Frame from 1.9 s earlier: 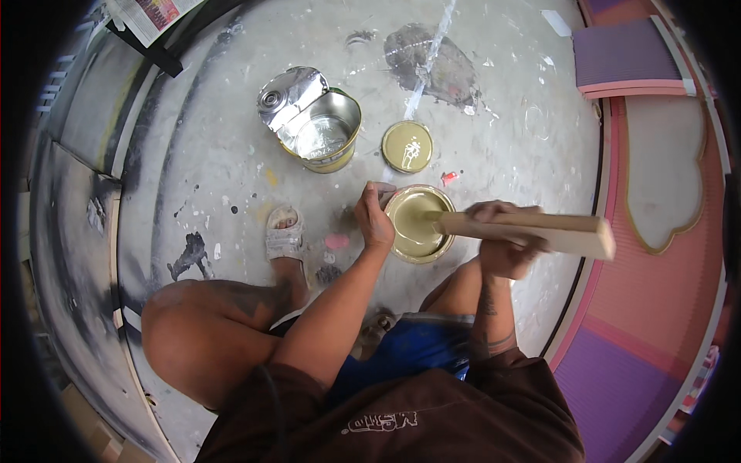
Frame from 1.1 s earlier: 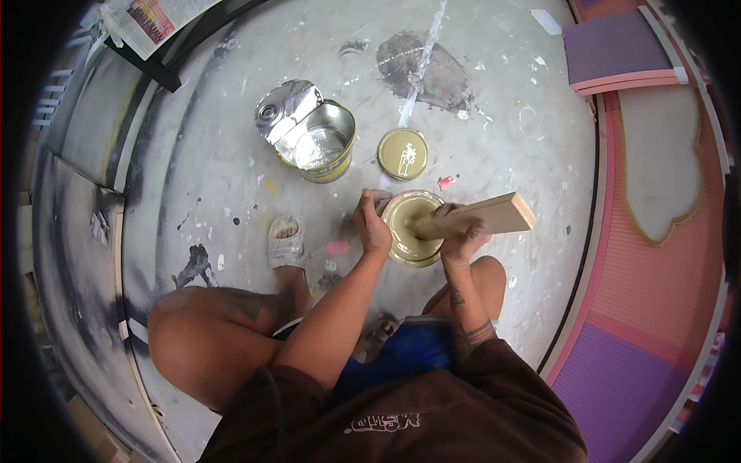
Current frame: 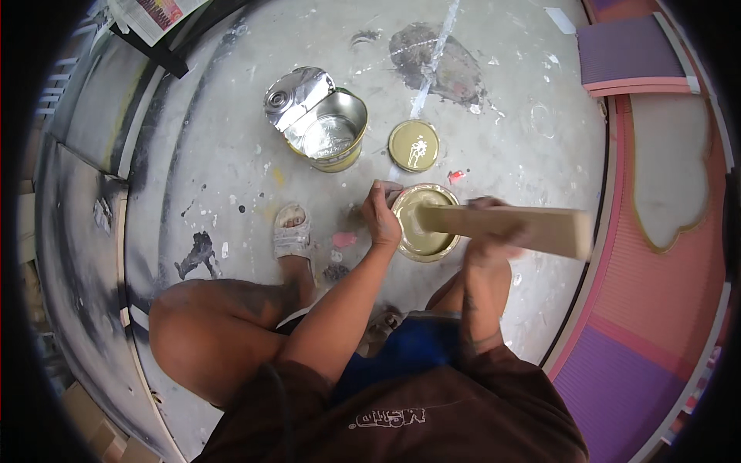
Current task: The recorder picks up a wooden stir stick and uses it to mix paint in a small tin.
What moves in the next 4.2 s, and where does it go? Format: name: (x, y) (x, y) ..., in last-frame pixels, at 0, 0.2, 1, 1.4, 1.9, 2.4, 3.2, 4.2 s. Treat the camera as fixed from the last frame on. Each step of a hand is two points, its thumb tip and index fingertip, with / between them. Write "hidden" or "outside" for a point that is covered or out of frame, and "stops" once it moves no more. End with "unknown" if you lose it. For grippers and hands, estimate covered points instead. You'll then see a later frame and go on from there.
flat wooden stir stick: (505, 226) (508, 224) (495, 219) (498, 223) (516, 239) (492, 224) (485, 217) (520, 247)
right hand: (514, 223)/(484, 203) (524, 224)/(487, 203) (512, 231)/(477, 203) (504, 206)/(490, 197) (521, 244)/(480, 210) (507, 236)/(476, 209) (494, 227)/(470, 206) (526, 248)/(472, 209)

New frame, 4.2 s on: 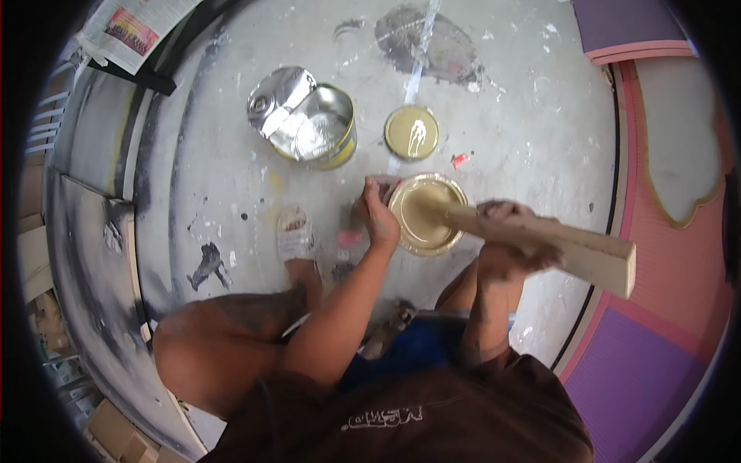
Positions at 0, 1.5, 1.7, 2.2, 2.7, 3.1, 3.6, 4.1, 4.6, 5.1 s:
flat wooden stir stick: (535, 240) (505, 230) (513, 240) (511, 213) (508, 211) (511, 220) (503, 213) (522, 226) (485, 219) (476, 220)
right hand: (541, 241)/(482, 200) (494, 225)/(476, 209) (497, 240)/(484, 212) (513, 222)/(489, 202) (509, 210)/(485, 199) (536, 233)/(497, 200) (517, 221)/(490, 196) (532, 230)/(495, 200) (470, 225)/(456, 203) (457, 236)/(446, 211)

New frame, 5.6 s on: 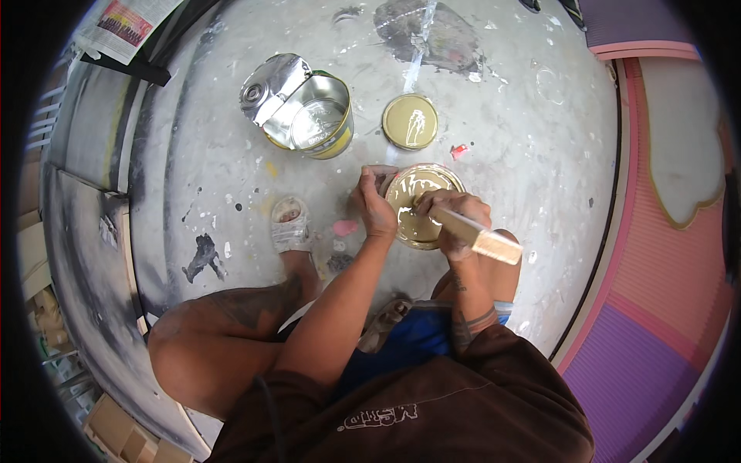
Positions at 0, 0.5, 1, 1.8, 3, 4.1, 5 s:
flat wooden stir stick: (468, 228) (479, 212) (481, 215) (477, 217) (474, 215) (484, 214) (479, 217)
right hand: (454, 225)/(441, 200) (469, 225)/(448, 193) (471, 216)/(448, 195) (472, 232)/(451, 204) (459, 232)/(449, 202) (478, 212)/(452, 192) (464, 232)/(447, 195)

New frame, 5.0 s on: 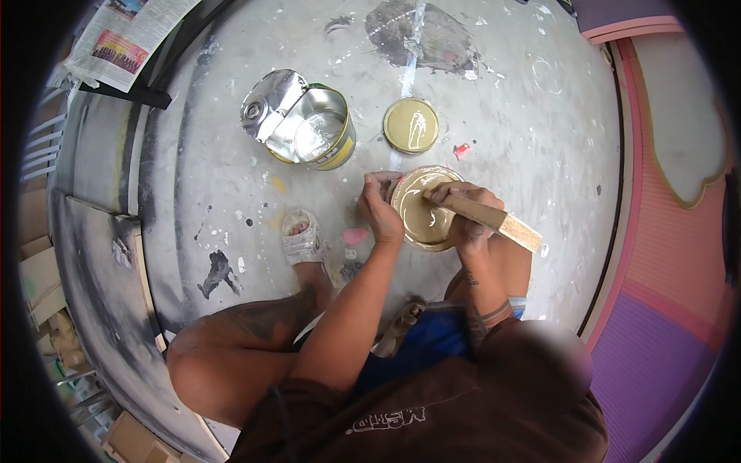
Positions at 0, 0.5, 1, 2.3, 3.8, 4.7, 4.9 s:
flat wooden stir stick: (483, 215) (473, 224) (479, 214) (533, 205) (545, 199) (502, 193) (524, 202)
left hand: (365, 173)/(394, 174) (367, 171)/(396, 173) (365, 172)/(394, 173) (364, 173)/(396, 173) (355, 167)/(383, 171) (374, 156)/(398, 166) (375, 156)/(395, 165)
right hand: (469, 231)/(451, 195) (456, 231)/(445, 205) (471, 227)/(453, 201) (571, 219)/(513, 179) (541, 197)/(496, 177) (511, 187)/(487, 177) (538, 193)/(505, 177)

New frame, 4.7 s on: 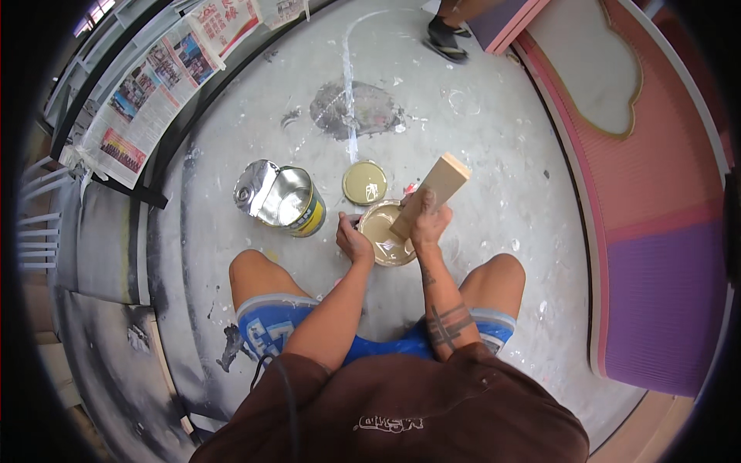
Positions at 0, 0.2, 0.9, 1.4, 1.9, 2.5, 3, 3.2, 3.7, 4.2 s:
flat wooden stir stick: (432, 194) (449, 193) (441, 196) (444, 189) (442, 197) (455, 197) (446, 186) (442, 200) (465, 184) (434, 193)
right hand: (432, 185)/(419, 190) (452, 179)/(430, 183) (445, 185)/(425, 189) (445, 184)/(423, 188) (444, 185)/(428, 192) (454, 180)/(433, 184) (450, 175)/(430, 181) (444, 185)/(428, 190) (456, 175)/(437, 179) (431, 184)/(423, 187)

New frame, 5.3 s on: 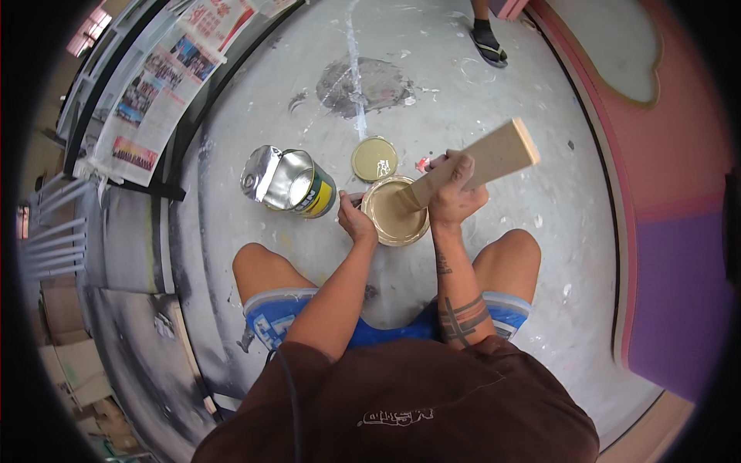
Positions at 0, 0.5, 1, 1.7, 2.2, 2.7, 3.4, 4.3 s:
flat wooden stir stick: (469, 168) (444, 175) (469, 174) (449, 178) (476, 153) (450, 165) (458, 153) (446, 156)
right hand: (453, 155)/(439, 156) (437, 161)/(430, 161) (451, 157)/(442, 164) (441, 160)/(436, 165) (449, 144)/(442, 152) (433, 151)/(432, 160) (441, 142)/(443, 148) (429, 153)/(434, 155)

